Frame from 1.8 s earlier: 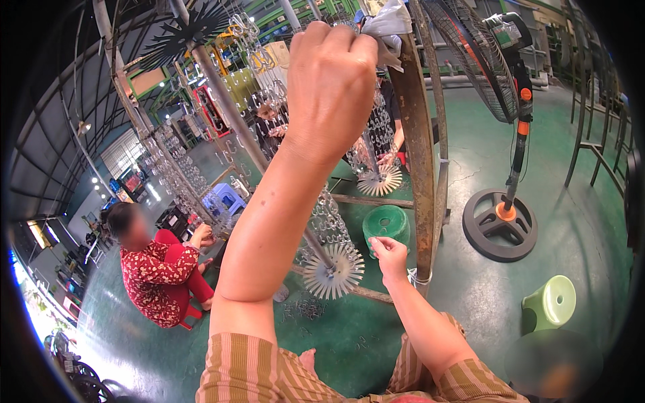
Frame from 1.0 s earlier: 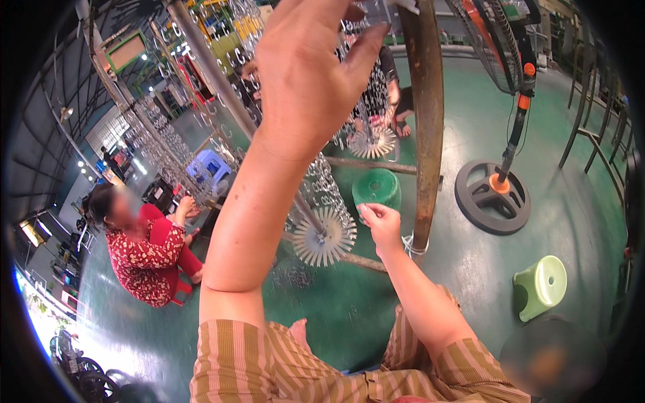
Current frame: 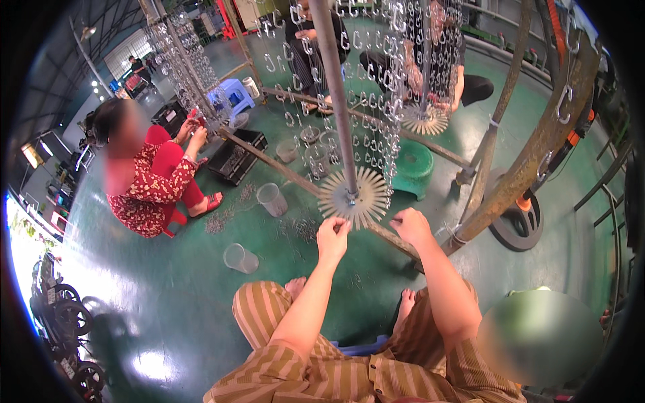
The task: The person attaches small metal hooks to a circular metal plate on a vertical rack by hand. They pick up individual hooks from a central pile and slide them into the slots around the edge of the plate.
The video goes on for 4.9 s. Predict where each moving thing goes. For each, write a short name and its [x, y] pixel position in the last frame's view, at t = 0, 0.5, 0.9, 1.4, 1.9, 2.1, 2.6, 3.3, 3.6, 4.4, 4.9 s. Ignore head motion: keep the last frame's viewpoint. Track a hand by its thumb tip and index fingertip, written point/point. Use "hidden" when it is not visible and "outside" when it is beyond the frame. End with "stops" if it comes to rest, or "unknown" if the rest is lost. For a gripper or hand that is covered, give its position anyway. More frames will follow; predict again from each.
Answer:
strand of linked silver hooks: [394, 116] [399, 123] [397, 118] [409, 120] [408, 128] [404, 127] [398, 115] [394, 85] [397, 81] [379, 94] [382, 82]
left hand: [346, 225]/[342, 224] [346, 230]/[342, 230] [353, 232]/[349, 231] [359, 232]/[356, 232] [388, 220]/[389, 213] [391, 216]/[393, 210] [388, 209]/[388, 207] [379, 208]/[378, 207] [377, 208]/[376, 204] [356, 58]/[356, 57] outside
right hand: [389, 225]/[392, 222] [390, 209]/[396, 207] [383, 203]/[390, 198] [397, 217]/[403, 215] [400, 222]/[402, 217] [399, 222]/[401, 217] [400, 221]/[404, 219] [399, 219]/[405, 217] [403, 213]/[408, 211] [397, 212]/[401, 211] [375, 225]/[380, 222]

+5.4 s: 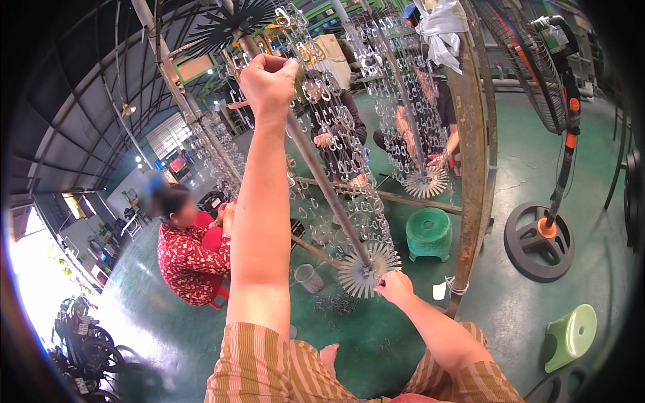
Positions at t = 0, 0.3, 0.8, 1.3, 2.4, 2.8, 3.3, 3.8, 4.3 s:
strand of linked silver hooks: [348, 166] [348, 165] [347, 165] [355, 154] [354, 146] [355, 145] [355, 145] [359, 154] [383, 190]
left hand: [293, 59]/[286, 64] [289, 61]/[282, 66] [287, 59]/[279, 63] [283, 49]/[274, 55] [273, 19]/[264, 21] [272, 19]/[263, 21] [273, 22]/[265, 24] [279, 42]/[273, 46] [332, 190]/[328, 191]
right hand: [376, 289]/[382, 287] [375, 288]/[380, 283] [376, 275]/[385, 274] [383, 250]/[395, 238] [385, 252]/[391, 246] [388, 249]/[392, 247] [389, 250]/[394, 247] [390, 251]/[395, 247] [414, 243]/[415, 238]

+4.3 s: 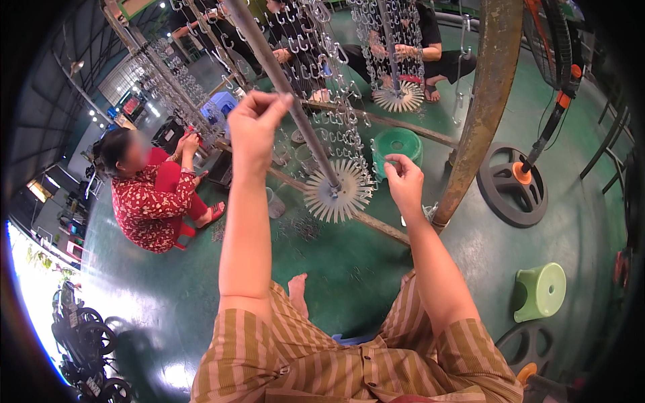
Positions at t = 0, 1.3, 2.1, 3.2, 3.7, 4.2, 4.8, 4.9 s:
strand of linked silver hooks: [353, 101] [360, 118] [342, 127] stops
silver C-shaped metal hook: hidden hidden [374, 200] [359, 225] [361, 213] stops
left hand: [286, 100]/[280, 101] [363, 204]/[361, 198] [354, 216]/[350, 214] [350, 232]/[351, 227] [339, 222]/[339, 223] [337, 223]/[335, 220] unknown
right hand: [386, 166]/[386, 161] [376, 196]/[380, 200] [372, 198]/[376, 203] [363, 217]/[363, 221] [363, 209]/[362, 214] [371, 200]/[368, 205] stops

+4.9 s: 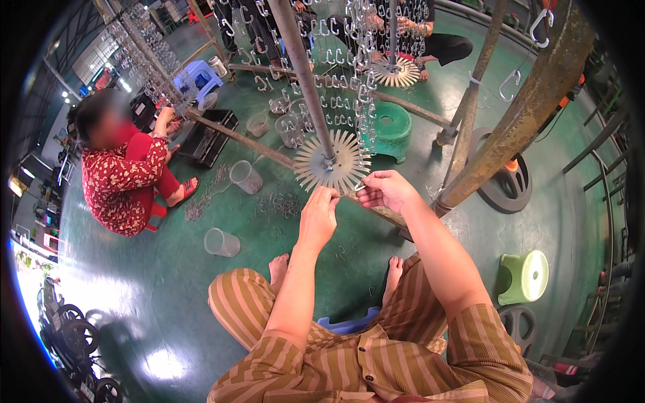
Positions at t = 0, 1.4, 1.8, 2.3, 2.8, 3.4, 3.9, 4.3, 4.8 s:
strand of linked silver hooks: [370, 91] [370, 91] [370, 91] [370, 91] [370, 91] [367, 82] [366, 81] [352, 86] [357, 92]
silver C-shaped metal hook: [360, 186] [359, 188] [356, 187] [352, 186] [347, 185] [365, 162] [363, 165] [358, 176] [352, 183]
right hand: [365, 178]/[363, 184] [361, 177]/[361, 184] [357, 182]/[366, 182] [356, 180]/[367, 180] [350, 188]/[362, 187] [369, 165]/[374, 159] [368, 164]/[370, 162] [363, 182]/[364, 177] [360, 188]/[358, 185]

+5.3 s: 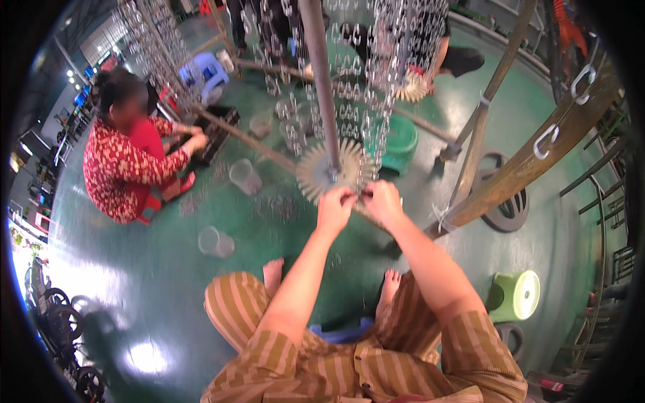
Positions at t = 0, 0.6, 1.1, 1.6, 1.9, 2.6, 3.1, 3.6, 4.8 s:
strand of linked silver hooks: [388, 96] [376, 42] [368, 43] [385, 50] [384, 86] [377, 111] [367, 138] [363, 157] [355, 150]
left hand: [355, 198]/[352, 194] [354, 197]/[353, 194] [355, 198]/[355, 194] [355, 194]/[354, 190] [359, 194]/[356, 191] [351, 220]/[349, 218] [315, 266]/[314, 266] [353, 290]/[354, 291] [320, 266]/[317, 265]
right hand: [365, 198]/[366, 194] [363, 194]/[364, 190] [362, 193]/[363, 187] [362, 189]/[362, 184] [366, 188]/[364, 184] [369, 185]/[371, 183] [371, 188]/[373, 185] stops

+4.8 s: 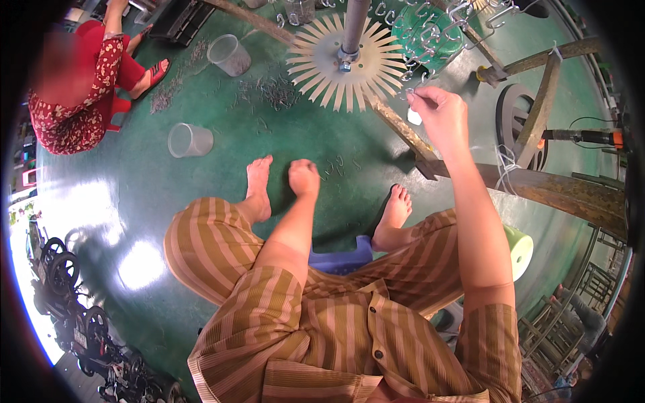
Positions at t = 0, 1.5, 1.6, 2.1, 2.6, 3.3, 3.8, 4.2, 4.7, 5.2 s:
strand of linked silver hooks: [431, 42] [452, 6] [450, 4] outside outside outside outside outside outside outside
silver C-shaped metal hook: [409, 95] [408, 97] [406, 98] [404, 99] [400, 98] [401, 81] [393, 79] stops
small dark wire clip: [313, 166] [397, 127] [396, 120] [393, 111] [391, 107] [394, 88] [384, 88] stops
left hand: [316, 167]/[312, 166] [399, 132]/[400, 128] [393, 120]/[394, 117] [386, 115]/[392, 109] [385, 106]/[390, 102] [370, 131]/[375, 129] [375, 136]/[379, 135] [372, 137]/[376, 135] stops
right hand: [412, 97]/[415, 94] [413, 100]/[414, 98] [411, 101]/[412, 98] [410, 103]/[411, 99] [402, 105]/[405, 102] [397, 91]/[401, 89] [387, 90]/[391, 87] stops

